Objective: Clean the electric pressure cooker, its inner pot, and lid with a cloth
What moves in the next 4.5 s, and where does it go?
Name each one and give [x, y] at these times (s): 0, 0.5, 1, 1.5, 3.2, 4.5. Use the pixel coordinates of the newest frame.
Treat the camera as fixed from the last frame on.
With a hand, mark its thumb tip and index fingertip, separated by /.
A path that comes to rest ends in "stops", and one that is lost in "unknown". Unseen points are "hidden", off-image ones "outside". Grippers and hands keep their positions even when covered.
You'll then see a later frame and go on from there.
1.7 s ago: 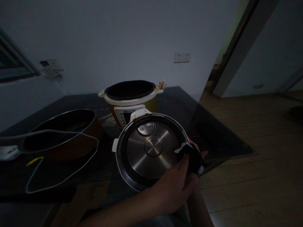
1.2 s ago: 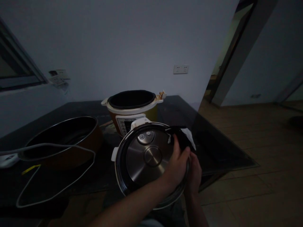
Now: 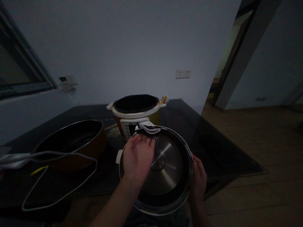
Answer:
black cloth with white trim: [148, 130] [170, 137] [187, 146] [196, 174] [126, 165] [129, 150]
left hand: [140, 134]/[142, 126] [174, 137]/[171, 134] [194, 161]/[183, 140] [198, 205]/[196, 170] [122, 163]/[125, 167] [121, 159]/[133, 154]
right hand: [194, 160]/[189, 154] [193, 161]/[189, 155] [204, 163]/[190, 158] unknown

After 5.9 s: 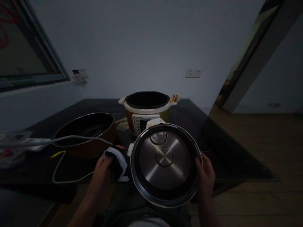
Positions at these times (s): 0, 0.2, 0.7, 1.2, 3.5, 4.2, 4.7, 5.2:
round pressure cooker lid: [166, 163] [165, 162] [166, 163] [167, 167] [182, 187] [181, 175] [174, 164] [172, 148]
black cloth with white trim: [117, 162] [123, 163] [126, 160] [127, 163] [129, 186] [136, 155] [131, 155] [126, 150]
left hand: [116, 151]/[120, 149] [125, 153]/[128, 149] [137, 153]/[135, 149] [138, 156]/[136, 153] [141, 175]/[150, 174] [149, 159]/[150, 150] [143, 156]/[143, 156] [136, 150]/[135, 145]
right hand: [196, 157]/[198, 153] [196, 158]/[197, 152] [195, 159]/[196, 152] [196, 161]/[195, 153] [205, 160]/[187, 162] [216, 169]/[205, 167] [204, 155]/[196, 154] [202, 144]/[199, 136]

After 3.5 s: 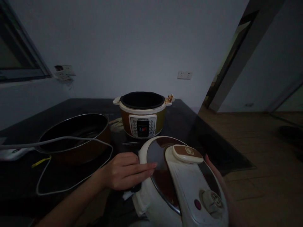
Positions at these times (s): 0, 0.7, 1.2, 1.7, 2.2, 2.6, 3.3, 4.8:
round pressure cooker lid: [182, 183] [180, 171] [173, 162] [170, 147] [168, 146] [168, 147] [176, 155] [179, 155]
black cloth with white trim: [134, 188] [135, 156] [130, 157] [125, 152] [125, 147] [111, 137] [156, 152] [141, 154]
left hand: [144, 175]/[153, 173] [148, 159]/[148, 150] [142, 157]/[142, 156] [135, 151]/[133, 146] [137, 144]/[138, 140] [117, 136]/[111, 123] [155, 170]/[161, 148] [139, 150]/[141, 144]
right hand: [200, 156]/[184, 159] [209, 163]/[200, 163] [198, 152]/[192, 151] [197, 141]/[193, 135] [195, 142]/[193, 138] [195, 143]/[193, 141] [205, 158]/[196, 152] [205, 161]/[199, 156]

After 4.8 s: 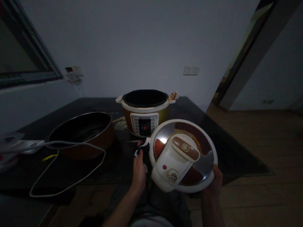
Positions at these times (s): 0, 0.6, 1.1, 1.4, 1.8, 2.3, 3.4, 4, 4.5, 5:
black cloth with white trim: [143, 152] [143, 155] [160, 149] [155, 135] [145, 139] [150, 133] [205, 128] [168, 139] [166, 131] [199, 121]
left hand: [141, 149]/[143, 142] [144, 158]/[147, 155] [161, 164]/[162, 142] [157, 143]/[157, 131] [148, 141]/[151, 139] [152, 138]/[155, 134] [206, 132]/[202, 135] [165, 149]/[169, 135] [162, 145]/[169, 124] [198, 124]/[198, 123]
right hand: [211, 163]/[204, 157] [211, 162]/[204, 156] [210, 163]/[205, 157] [211, 163]/[205, 157] [211, 164]/[205, 161] [211, 166]/[206, 165] [210, 166]/[204, 158] [211, 165]/[204, 162] stops

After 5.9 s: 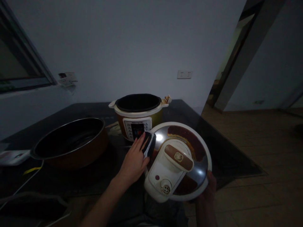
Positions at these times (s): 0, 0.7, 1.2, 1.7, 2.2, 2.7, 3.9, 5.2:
black cloth with white trim: [149, 144] [184, 123] [178, 140] [158, 149] [162, 164] [169, 176] [171, 208] [155, 197]
left hand: [145, 155]/[150, 137] [186, 125]/[185, 127] [177, 140]/[183, 138] [157, 158]/[161, 146] [163, 182]/[164, 155] [169, 197]/[175, 170] [164, 214]/[176, 210] [157, 217]/[157, 200]
right hand: [206, 170]/[198, 165] [204, 166]/[196, 160] [204, 166]/[198, 165] [204, 166]/[197, 161] [205, 165]/[198, 161] [205, 165]/[196, 156] [205, 165]/[198, 162] [205, 165]/[199, 157]

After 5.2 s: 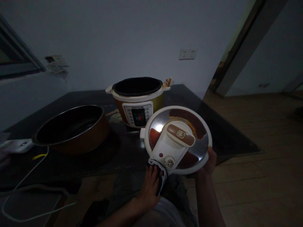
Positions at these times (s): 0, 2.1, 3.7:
black cloth with white trim: [158, 174] [197, 162] [187, 142]
left hand: [161, 189]/[160, 176] [187, 171]/[200, 157] [170, 148]/[189, 144]

